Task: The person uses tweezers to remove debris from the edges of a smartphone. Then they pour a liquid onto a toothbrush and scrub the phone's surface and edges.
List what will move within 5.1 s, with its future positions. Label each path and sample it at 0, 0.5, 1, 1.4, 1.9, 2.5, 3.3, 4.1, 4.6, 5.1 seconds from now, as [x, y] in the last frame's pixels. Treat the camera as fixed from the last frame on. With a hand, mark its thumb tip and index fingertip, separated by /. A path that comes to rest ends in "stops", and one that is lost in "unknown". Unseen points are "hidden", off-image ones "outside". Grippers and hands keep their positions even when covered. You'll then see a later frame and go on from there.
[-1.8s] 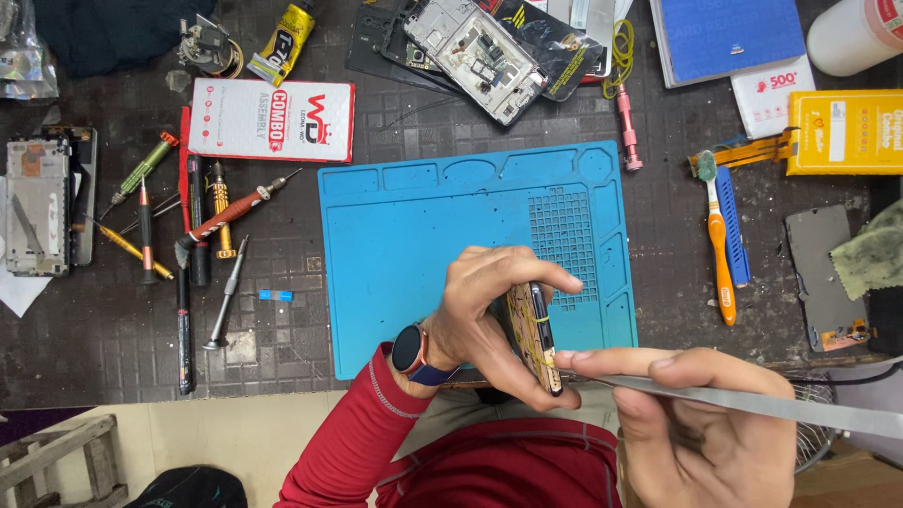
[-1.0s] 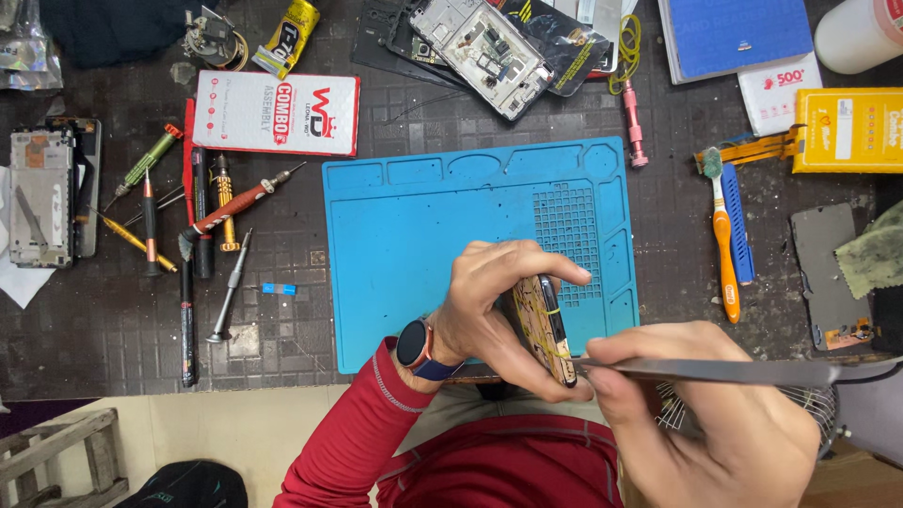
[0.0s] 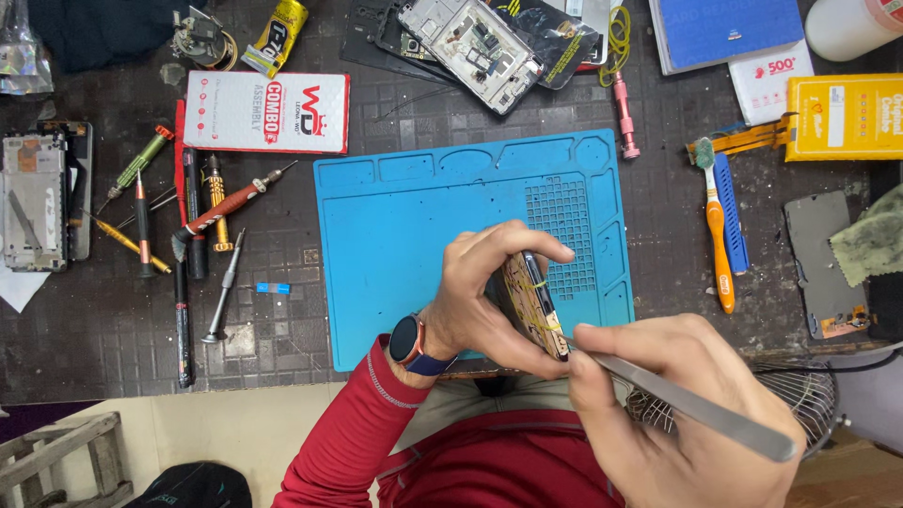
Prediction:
metal tweezers: [684, 401] [735, 338] [729, 336] [675, 416] [658, 368] [735, 315] [718, 354] [677, 371] [734, 363] [725, 328]
left hand: [572, 351]/[562, 248] [574, 363]/[570, 250] [573, 366]/[573, 247] [567, 364]/[578, 244] [575, 348]/[563, 244] [571, 358]/[579, 236] [573, 362]/[580, 240] [566, 372]/[584, 240] [575, 357]/[576, 234] [580, 359]/[580, 232]
right hand: [577, 352]/[597, 336] [626, 339]/[624, 328] [612, 329]/[612, 324] [579, 378]/[573, 352] [574, 344]/[584, 320] [609, 336]/[603, 324] [589, 341]/[589, 330] [585, 375]/[567, 359] [617, 335]/[634, 324] [602, 324]/[609, 315]

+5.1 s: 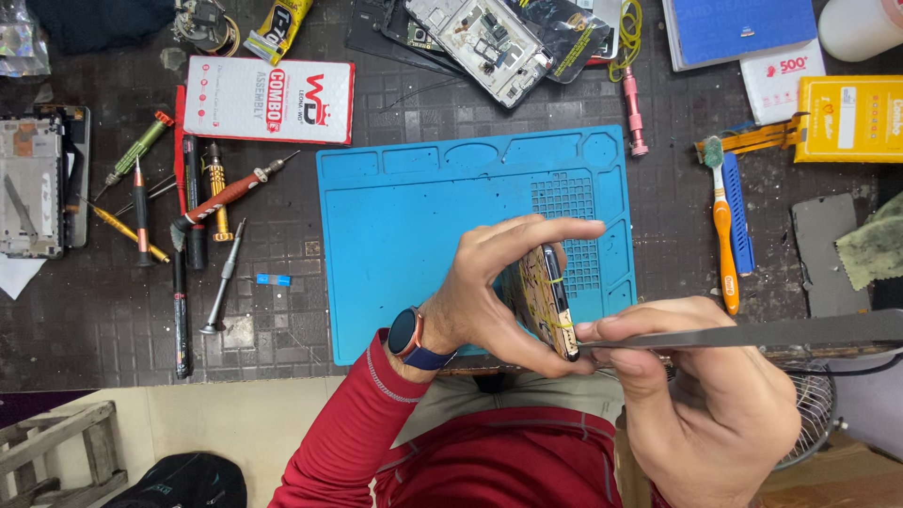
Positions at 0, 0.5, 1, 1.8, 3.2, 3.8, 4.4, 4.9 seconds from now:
metal tweezers: [741, 336] [720, 388] [684, 403] [703, 367] [688, 412] [709, 401] [768, 319] [746, 334]
left hand: [585, 361]/[590, 231] [578, 358]/[590, 231] [580, 360]/[589, 227] [574, 363]/[592, 213] [571, 367]/[586, 212] [583, 354]/[579, 197] [579, 365]/[588, 206] [580, 370]/[588, 211]
right hand: [611, 328]/[618, 318] [592, 337]/[604, 322] [581, 378]/[594, 340] [589, 357]/[589, 345] [588, 369]/[592, 346] [586, 340]/[613, 335] [649, 327]/[639, 318] [608, 328]/[610, 319]

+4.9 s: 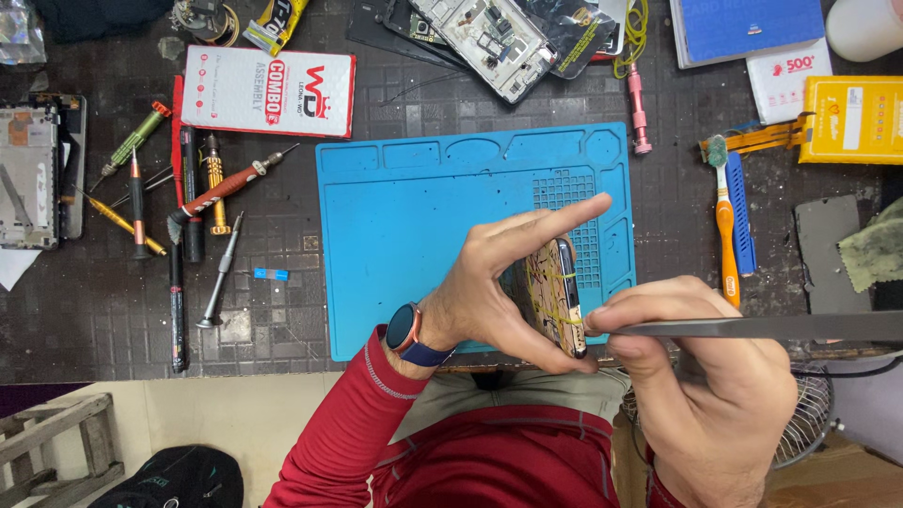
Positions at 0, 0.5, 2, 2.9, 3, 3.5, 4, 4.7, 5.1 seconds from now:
metal tweezers: [748, 329] [716, 368] [751, 316] [719, 356] [700, 360] [695, 323] [658, 351] [790, 338] [739, 319]
left hand: [581, 364]/[591, 205] [575, 355]/[591, 204] [586, 359]/[591, 208] [576, 356]/[592, 208] [575, 357]/[591, 208] [566, 373]/[599, 220] [563, 361]/[599, 207] [577, 376]/[603, 222] [578, 374]/[603, 223]
right hand: [610, 323]/[612, 314] [585, 324]/[610, 309] [619, 318]/[612, 317] [585, 328]/[597, 308] [583, 334]/[593, 309] [597, 347]/[571, 340] [575, 339]/[579, 317] [625, 342]/[616, 334] [593, 335]/[594, 324]

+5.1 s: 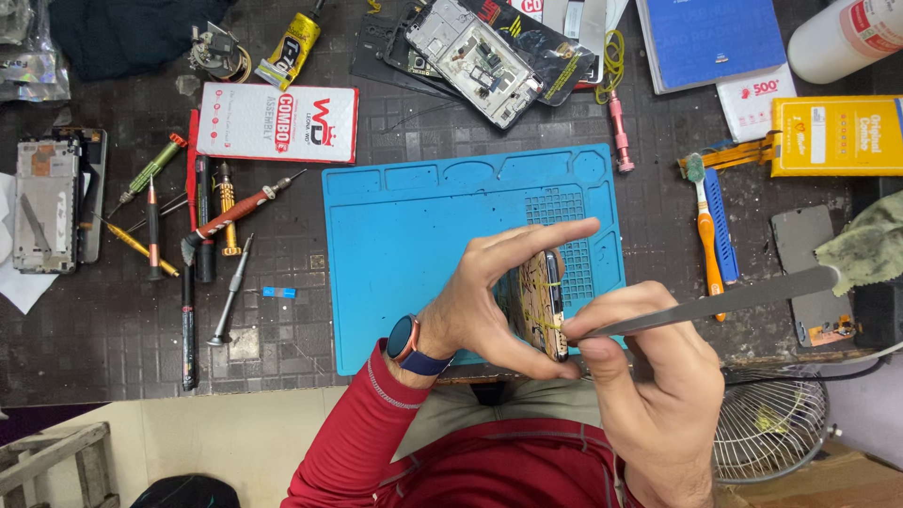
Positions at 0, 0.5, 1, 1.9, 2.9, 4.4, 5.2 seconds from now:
metal tweezers: [705, 306] [676, 363] [726, 254] [724, 281] [692, 273] [596, 422] [689, 409]
left hand: [569, 370]/[582, 229] [564, 358]/[582, 225] [557, 374]/[583, 234] [556, 388]/[593, 246] [560, 381]/[587, 237] stops
right hand: [580, 329]/[580, 321] [567, 332]/[589, 323] [612, 336]/[589, 333] [626, 296]/[635, 278] [595, 304]/[602, 286] [540, 359]/[577, 358] [569, 340]/[606, 324]

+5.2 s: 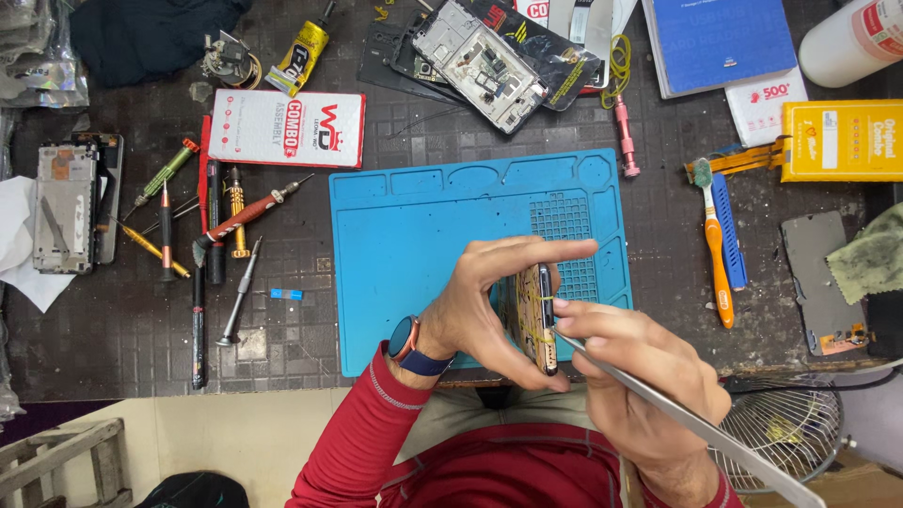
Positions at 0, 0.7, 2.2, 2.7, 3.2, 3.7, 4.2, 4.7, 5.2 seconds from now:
metal tweezers: [689, 419] [622, 291] [635, 266] [617, 280] [658, 375] [615, 273] [632, 329] [623, 268] [591, 395]
right hand: [569, 347]/[605, 332] [566, 322]/[570, 304] [576, 326]/[578, 299] [571, 322]/[573, 295] [557, 318]/[568, 307] [562, 310]/[569, 290] [561, 315]/[564, 303] [568, 305]/[569, 283] [544, 329]/[559, 314]

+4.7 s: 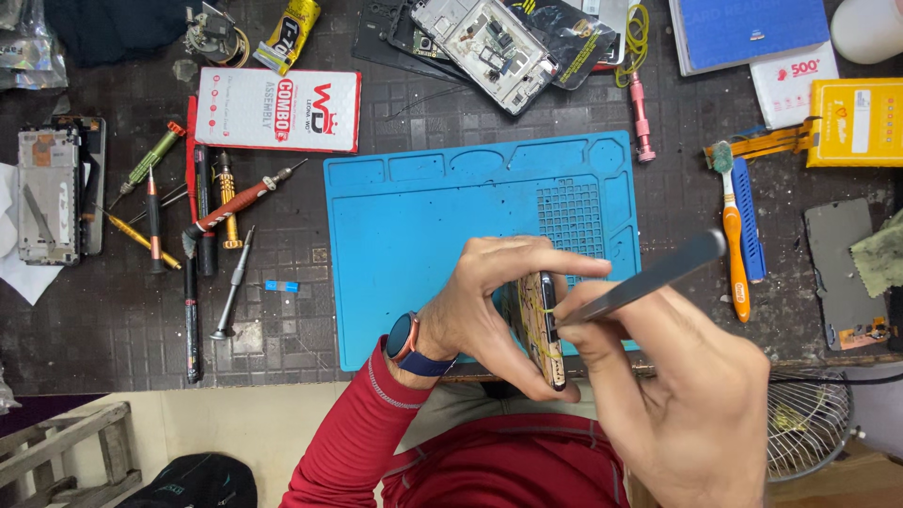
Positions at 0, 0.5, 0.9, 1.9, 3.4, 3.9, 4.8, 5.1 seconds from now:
smartphone with patterned back and rubber bands: [542, 329] [539, 324] [539, 320] [547, 323] [482, 324] [503, 328] stops
metal tweezers: [643, 282] [605, 425] [603, 424] [747, 406] [614, 234] [670, 422] [641, 459] [654, 430]
left hand: [566, 389]/[591, 270] [565, 382]/[585, 264] [571, 387]/[590, 251] [573, 391]/[597, 256] [522, 359]/[504, 226] [534, 367]/[532, 225] stops
right hand: [581, 319]/[583, 297] [553, 347]/[572, 335] [556, 375]/[572, 348] [633, 355]/[671, 324] [604, 272]/[610, 257] [598, 402]/[616, 365] [565, 393]/[597, 406] [587, 391]/[619, 385]

